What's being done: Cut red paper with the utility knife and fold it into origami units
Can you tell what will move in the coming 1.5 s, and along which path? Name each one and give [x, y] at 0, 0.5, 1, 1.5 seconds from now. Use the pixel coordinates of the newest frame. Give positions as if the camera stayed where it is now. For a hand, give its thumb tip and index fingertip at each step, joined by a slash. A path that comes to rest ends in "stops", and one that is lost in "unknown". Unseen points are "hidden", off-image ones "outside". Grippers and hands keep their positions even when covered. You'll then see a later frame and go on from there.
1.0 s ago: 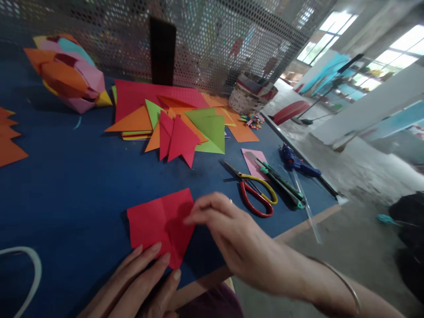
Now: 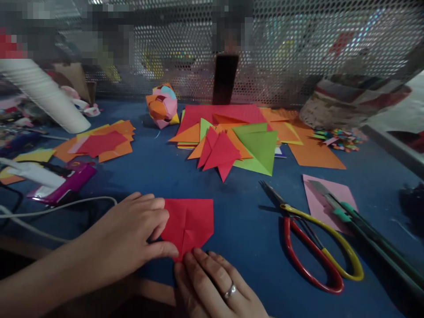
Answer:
left hand: [178, 245]/[152, 238] [166, 235]/[147, 234] [158, 224]/[133, 219] [171, 222]/[146, 224]
right hand: [193, 281]/[175, 265] [192, 282]/[176, 266] [196, 289]/[176, 267] [191, 283]/[176, 264]

